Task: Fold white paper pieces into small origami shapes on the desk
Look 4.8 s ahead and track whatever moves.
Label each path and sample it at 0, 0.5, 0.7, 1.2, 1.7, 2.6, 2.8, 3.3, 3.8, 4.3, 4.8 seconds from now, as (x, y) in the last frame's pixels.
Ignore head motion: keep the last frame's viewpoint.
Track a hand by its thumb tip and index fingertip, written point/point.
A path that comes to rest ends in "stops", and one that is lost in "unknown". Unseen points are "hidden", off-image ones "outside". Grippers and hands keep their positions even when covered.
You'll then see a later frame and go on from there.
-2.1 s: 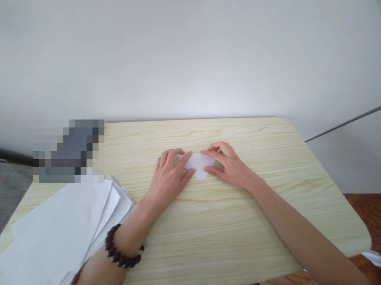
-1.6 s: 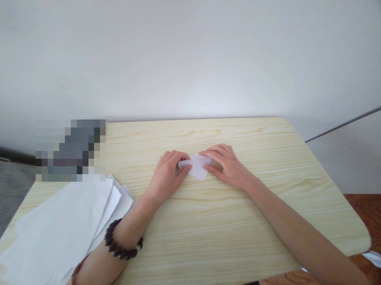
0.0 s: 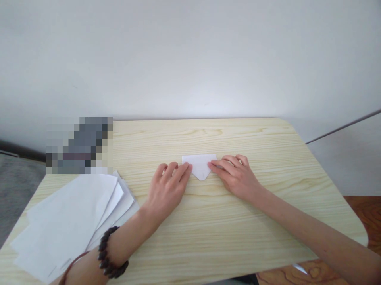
small folded white paper: (199, 165) (201, 164) (200, 165) (200, 164) (192, 157) (198, 168) (198, 169) (199, 169) (197, 162) (194, 159) (196, 168)
left hand: (180, 175)/(192, 169) (187, 174)/(198, 164) (187, 175)/(197, 165) (186, 175)/(196, 164) (185, 162)/(180, 147) (193, 163)/(186, 152) (196, 166)/(192, 161) (193, 169)/(197, 165) (187, 158)/(185, 158) (187, 157)/(185, 156) (194, 169)/(191, 162)
right hand: (220, 172)/(209, 167) (217, 170)/(211, 168) (210, 172)/(203, 164) (217, 171)/(206, 165) (201, 159)/(202, 157) (202, 169)/(203, 164) (201, 168)/(209, 172) (205, 164)/(210, 172) (208, 164)/(209, 166) (209, 159)/(209, 162) (202, 171)/(208, 174)

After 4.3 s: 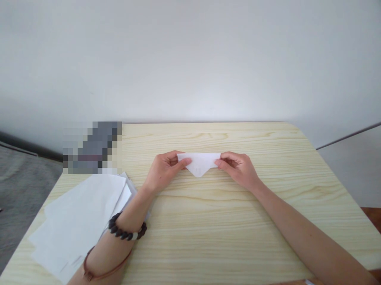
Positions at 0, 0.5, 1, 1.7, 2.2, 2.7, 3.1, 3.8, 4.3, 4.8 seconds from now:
small folded white paper: (199, 162) (202, 171) (203, 168) (201, 161) (198, 167) (204, 167) (204, 161) (203, 170) (201, 164) (200, 159)
left hand: (193, 160)/(191, 159) (200, 172)/(197, 165) (194, 169)/(199, 165) (191, 160)/(192, 153) (196, 170)/(194, 164) (194, 165)/(193, 160) (192, 162)/(190, 159) (196, 169)/(197, 164) (185, 166)/(194, 165) (188, 165)/(191, 164)
right hand: (215, 162)/(215, 165) (208, 174)/(213, 178) (213, 168)/(218, 177) (215, 163)/(216, 170) (209, 172)/(215, 176) (213, 166)/(220, 175) (215, 162)/(214, 162) (209, 170)/(213, 173) (216, 165)/(208, 166) (215, 164)/(210, 164)

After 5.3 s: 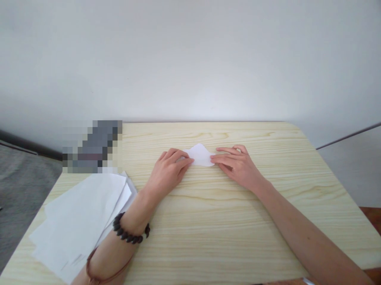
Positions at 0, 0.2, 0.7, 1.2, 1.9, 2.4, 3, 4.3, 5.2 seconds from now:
left hand: (191, 165)/(194, 161) (193, 167)/(194, 161) (194, 166)/(196, 163) (191, 163)/(195, 161) (193, 165)/(194, 166) (190, 160)/(191, 159) (188, 160)/(193, 158) (189, 160)/(189, 161) (187, 178)/(195, 166)
right hand: (218, 161)/(212, 164) (215, 164)/(213, 164) (213, 159)/(213, 162) (211, 164)/(210, 164) (211, 164)/(213, 166) (213, 159)/(214, 161) (212, 160)/(214, 158) (213, 160)/(211, 154) (226, 168)/(214, 165)

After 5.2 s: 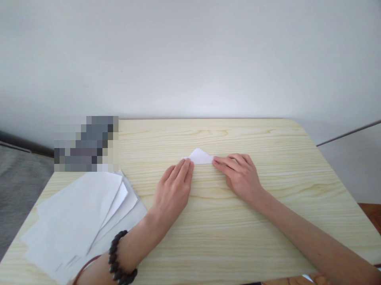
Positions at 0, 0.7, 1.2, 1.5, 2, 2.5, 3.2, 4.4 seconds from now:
small folded white paper: (200, 158) (198, 158) (202, 169) (204, 179) (209, 188) (213, 187) (204, 182) (202, 167)
left hand: (185, 176)/(193, 164) (191, 167)/(195, 163) (197, 172)/(203, 169) (200, 180)/(203, 184) (197, 184)/(197, 193) (193, 174)/(197, 182) (196, 173)/(185, 188) (196, 169)/(194, 170)
right hand: (225, 166)/(212, 163) (206, 165)/(202, 163) (209, 174)/(203, 172) (208, 181)/(206, 186) (213, 181)/(215, 186) (218, 177)/(221, 183) (227, 173)/(232, 178) (217, 169)/(216, 170)

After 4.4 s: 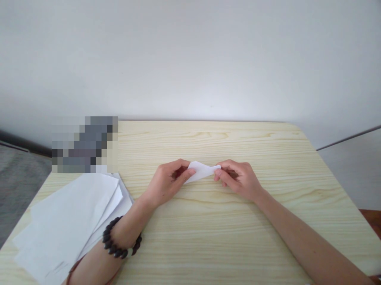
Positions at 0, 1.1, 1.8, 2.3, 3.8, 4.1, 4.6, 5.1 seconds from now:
small folded white paper: (201, 170) (203, 172) (208, 172) (209, 173) (205, 169) (205, 169) (203, 168) (203, 163)
left hand: (195, 171)/(194, 172) (198, 173)/(199, 168) (192, 171)/(199, 171) (197, 176)/(206, 176) (200, 177)/(204, 176) (204, 179)/(206, 180) (198, 173)/(198, 173) (195, 170)/(199, 159)
right hand: (217, 172)/(215, 173) (215, 173)/(212, 175) (218, 170)/(217, 176) (218, 168)/(216, 174) (211, 176)/(207, 174) (208, 179)/(208, 179) (212, 175)/(212, 173) (217, 169)/(215, 168)

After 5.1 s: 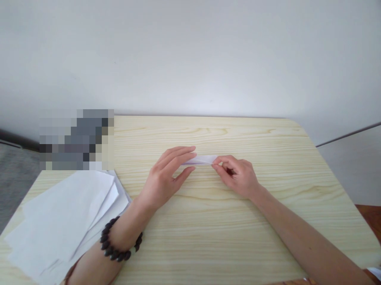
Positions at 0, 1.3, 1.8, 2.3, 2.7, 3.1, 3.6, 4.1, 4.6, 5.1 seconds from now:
left hand: (193, 167)/(198, 156) (194, 169)/(197, 167) (191, 168)/(195, 166) (190, 167)/(195, 166) (191, 167)/(194, 167) (188, 168)/(199, 167) (189, 165)/(193, 165) (188, 163)/(189, 163) (191, 166)/(195, 165) (195, 173)/(201, 165)
right hand: (216, 167)/(214, 165) (214, 170)/(206, 164) (216, 171)/(207, 171) (216, 171)/(209, 170) (216, 172)/(207, 172) (216, 172)/(206, 172) (215, 166)/(212, 159) (218, 161)/(214, 159) (214, 165)/(211, 164) (213, 168)/(210, 165)

